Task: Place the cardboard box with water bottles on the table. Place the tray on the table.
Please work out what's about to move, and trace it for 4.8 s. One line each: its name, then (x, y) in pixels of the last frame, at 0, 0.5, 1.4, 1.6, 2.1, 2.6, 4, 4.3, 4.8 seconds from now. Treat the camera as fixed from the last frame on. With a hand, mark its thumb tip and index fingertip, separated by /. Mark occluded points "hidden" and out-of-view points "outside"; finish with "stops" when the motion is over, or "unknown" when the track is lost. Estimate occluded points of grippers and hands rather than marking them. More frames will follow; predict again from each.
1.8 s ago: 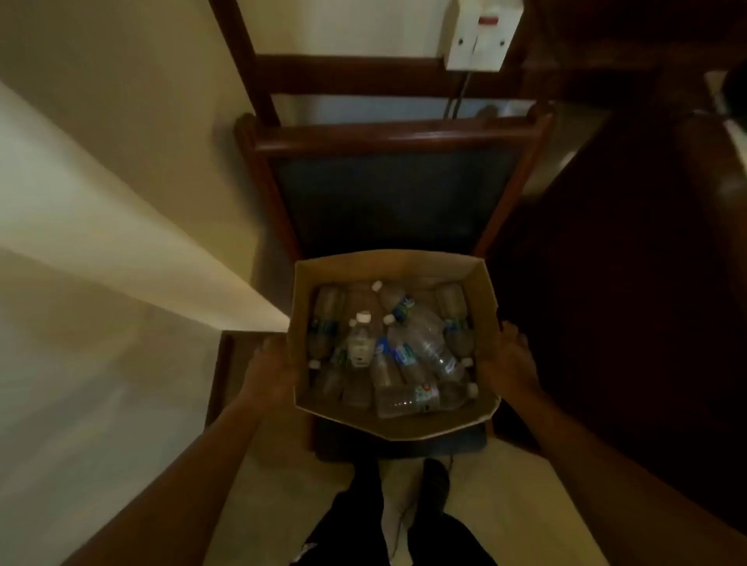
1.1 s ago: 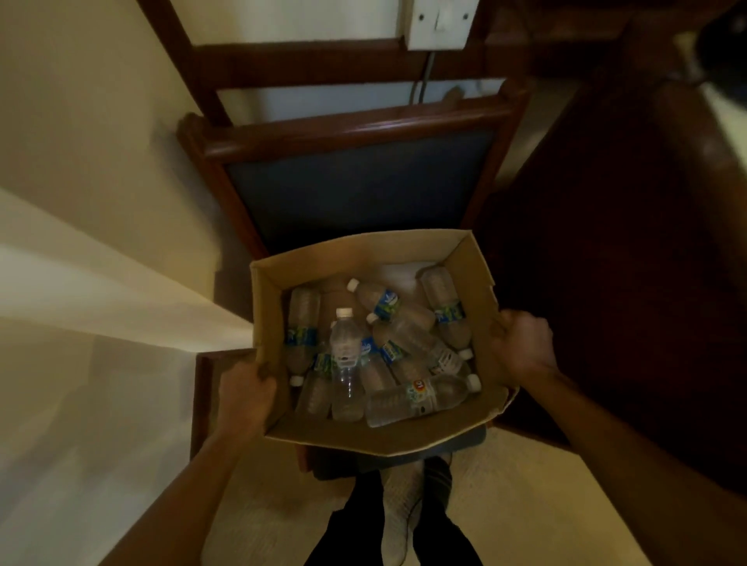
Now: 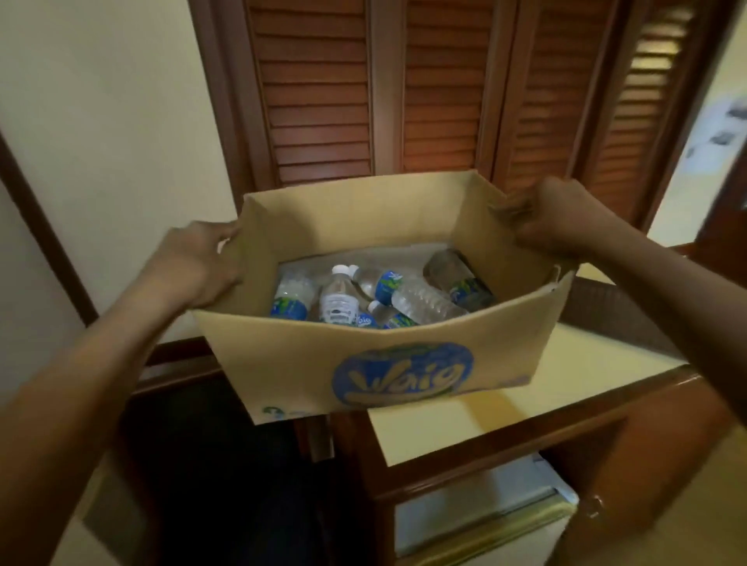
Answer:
cardboard box: (379, 298) (479, 351) (503, 339) (510, 324) (504, 316) stops
dark brown tray: (619, 313) (619, 313) (619, 313) (619, 313) (619, 313) (590, 326) (580, 315) (596, 309) (616, 304)
left hand: (245, 273)/(249, 223) (377, 316)/(379, 291) (426, 305)/(442, 315) (450, 294)/(458, 299) (464, 296)/(460, 288) (682, 301)/(681, 287) (593, 323)/(572, 308) (615, 327)/(591, 318) (629, 250)/(622, 240)
right hand: (520, 228)/(496, 207) (583, 293)/(583, 292) (613, 299)/(591, 287) (606, 286)/(588, 278) (614, 286)/(593, 301) (639, 346)/(622, 334) (705, 306)/(683, 288) (696, 302)/(684, 288) (634, 245)/(623, 238)

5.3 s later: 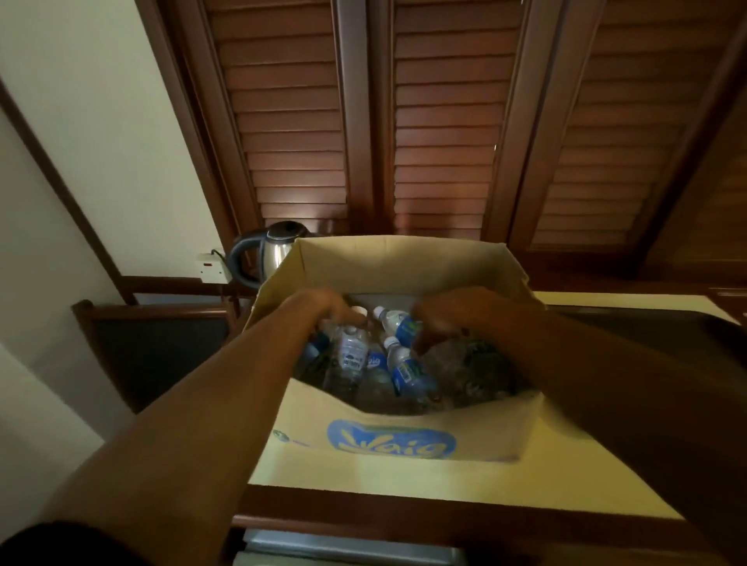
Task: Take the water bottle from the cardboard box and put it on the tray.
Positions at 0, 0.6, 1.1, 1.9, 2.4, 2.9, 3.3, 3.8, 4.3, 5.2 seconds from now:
water bottle with white label: (351, 354) (355, 317) (598, 197) (675, 293) (699, 298) stops
water bottle with white and green label: hidden (475, 294) outside (742, 301) stops
water bottle with blue label: (312, 336) (312, 336) (312, 336) (312, 336) (312, 336) (312, 336) (312, 336) (318, 333) (324, 330) (578, 162)
water bottle with blue label: (405, 328) (405, 328) (405, 328) (405, 328) (405, 328) (405, 328) (405, 328) (418, 337) (428, 331) (696, 258)
left hand: (371, 324)/(344, 323) (385, 285)/(370, 272) (667, 162)/(626, 140) (737, 278)/(687, 254) outside/(696, 258) (670, 246)/(658, 227) (413, 268)/(400, 255) (342, 335)/(359, 339) (343, 312)/(338, 306) (622, 132)/(593, 111)
right hand: (416, 353)/(422, 327) (474, 258)/(484, 250) outside/(724, 253) (722, 322)/(746, 302) (730, 333)/(746, 307) (694, 272)/(698, 248) (453, 285)/(445, 265) (408, 342)/(420, 328) (416, 332)/(427, 326) (690, 265)/(700, 244)

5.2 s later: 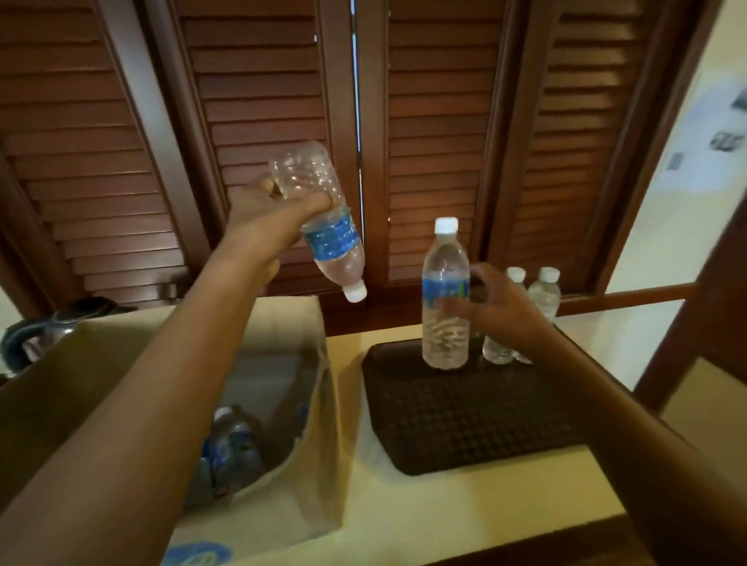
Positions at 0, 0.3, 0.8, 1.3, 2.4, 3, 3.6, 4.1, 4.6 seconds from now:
water bottle with blue label: (321, 222) (424, 281) (436, 335) (449, 354) (428, 331) stops
water bottle with blue label: (445, 295) (525, 349) (546, 342) (549, 341) (467, 327) stops
water bottle with blue label: (186, 455) (186, 455) (186, 455) (186, 455) (186, 455) (186, 455) (185, 390) (184, 335) (366, 256)
water bottle with blue label: (233, 447) (233, 447) (233, 447) (233, 447) (233, 447) (233, 447) (240, 451) (264, 324) (441, 280)
left hand: (335, 197)/(316, 177) (430, 276)/(412, 264) (431, 336)/(405, 324) (464, 390)/(442, 354) (449, 362)/(418, 335) (303, 324)/(297, 307) (212, 440)/(205, 438) (204, 316)/(179, 313) (382, 258)/(352, 223)
right hand: (437, 303)/(451, 282) (513, 364)/(534, 327) (523, 361)/(540, 344) (464, 342)/(464, 306) (466, 358)/(477, 339) (331, 322)/(326, 305) (217, 468)/(242, 448) (245, 332)/(267, 305) (429, 296)/(452, 248)

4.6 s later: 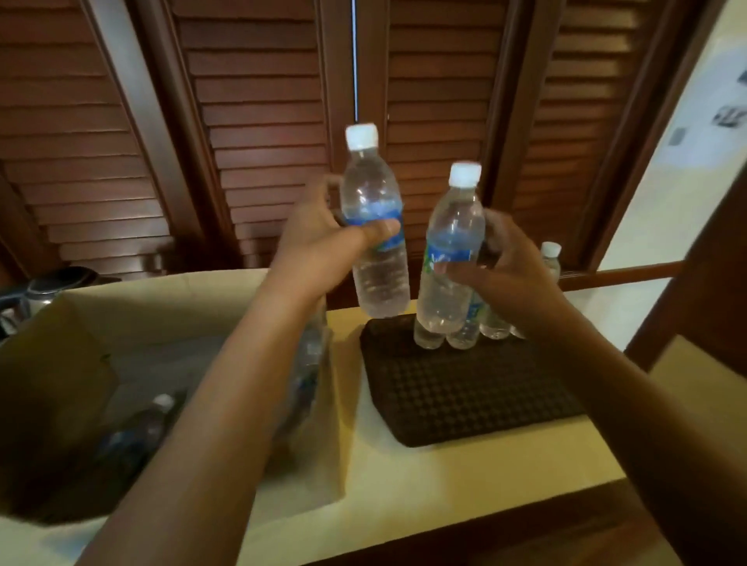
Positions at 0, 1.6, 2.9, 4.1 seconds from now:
water bottle with blue label: (375, 222) (402, 310) stops
water bottle with blue label: (451, 251) (456, 320) stops
water bottle with blue label: (134, 441) (134, 441) (120, 419) (446, 362)
water bottle with red logo label: hidden hidden (229, 421) (533, 378)
left hand: (392, 225)/(359, 186) (426, 315)/(412, 287) (153, 403)/(151, 394) (470, 357)/(424, 318)
right hand: (439, 267)/(463, 217) (454, 312)/(466, 282) (206, 448)/(207, 413) (530, 340)/(526, 353)

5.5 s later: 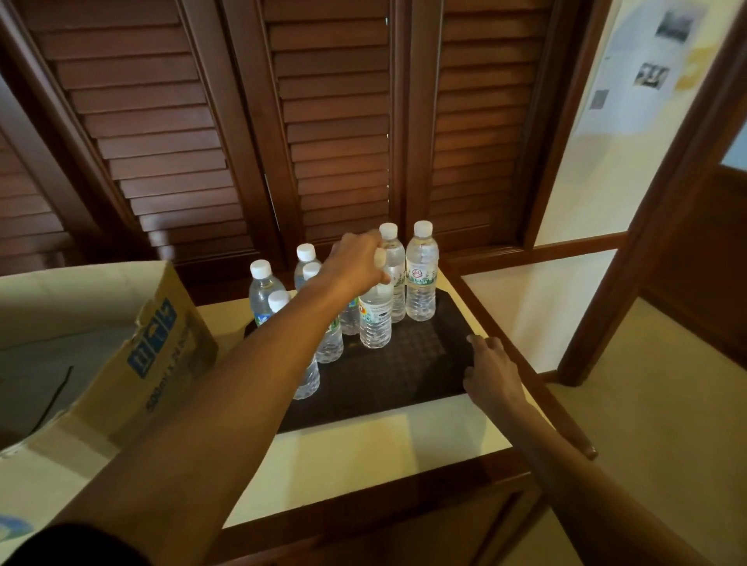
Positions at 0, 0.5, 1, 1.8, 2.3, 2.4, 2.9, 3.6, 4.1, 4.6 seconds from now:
water bottle with blue label: hidden hidden hidden (117, 397) (193, 387) (170, 387) (97, 256) (371, 305) (357, 333) (358, 332)
left hand: (389, 280)/(381, 252) (391, 266)/(381, 248) (339, 251)/(334, 219) outside outside outside (25, 309)/(14, 196) (393, 313)/(367, 278) (379, 329)/(342, 306) (312, 371)/(267, 352)
right hand: (467, 370)/(470, 333) (470, 367)/(470, 333) (410, 311)/(412, 284) (62, 364)/(77, 351) (156, 381)/(178, 335) (132, 377)/(154, 312) (92, 222)/(145, 222) (466, 372)/(480, 344) (476, 374)/(477, 345) (390, 377)/(401, 339)

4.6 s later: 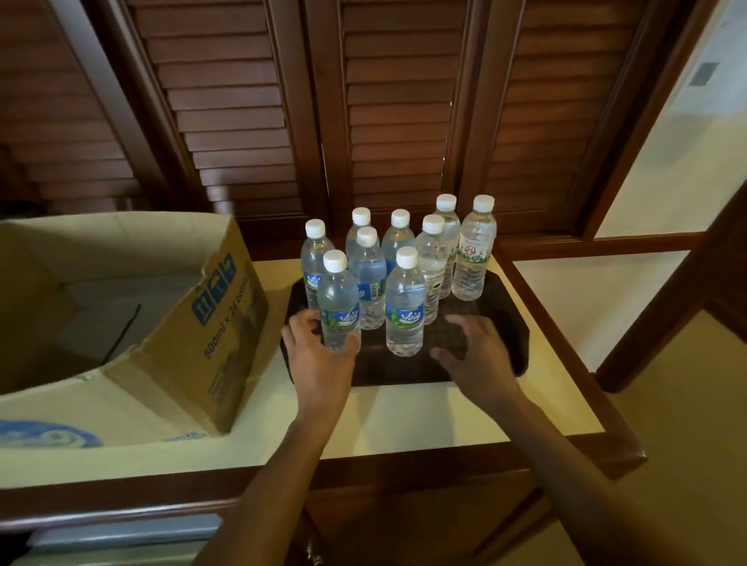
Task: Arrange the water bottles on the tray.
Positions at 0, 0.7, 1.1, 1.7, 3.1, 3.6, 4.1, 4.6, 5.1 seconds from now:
water bottle with blue label: (398, 245) (398, 245) (398, 245) (398, 245) (398, 245) (398, 245) (404, 267) (403, 274) (403, 274)
water bottle with blue label: (368, 279) (368, 279) (368, 279) (346, 276) (362, 258) stops
water bottle with blue label: (338, 303) (312, 316) stops
water bottle with red logo label: (428, 268) (428, 268) (428, 268) (428, 268) (427, 274) (413, 308) stops
water bottle with blue label: (405, 302) (365, 313) stops
left hand: (358, 334)/(317, 310) (333, 349)/(300, 308) (307, 220)/(296, 192) (311, 252)/(313, 222) (369, 211)/(364, 191) (407, 237)/(408, 203) (415, 242)/(416, 230) (420, 236)/(421, 210) (450, 210)/(449, 183)
right hand: (434, 351)/(449, 315) (361, 351)/(378, 313) (367, 242)/(370, 209) (348, 252)/(343, 236) (408, 274)/(439, 245) (407, 313)/(418, 273) (417, 312)/(425, 282) (418, 311)/(428, 276) (466, 254)/(502, 222)

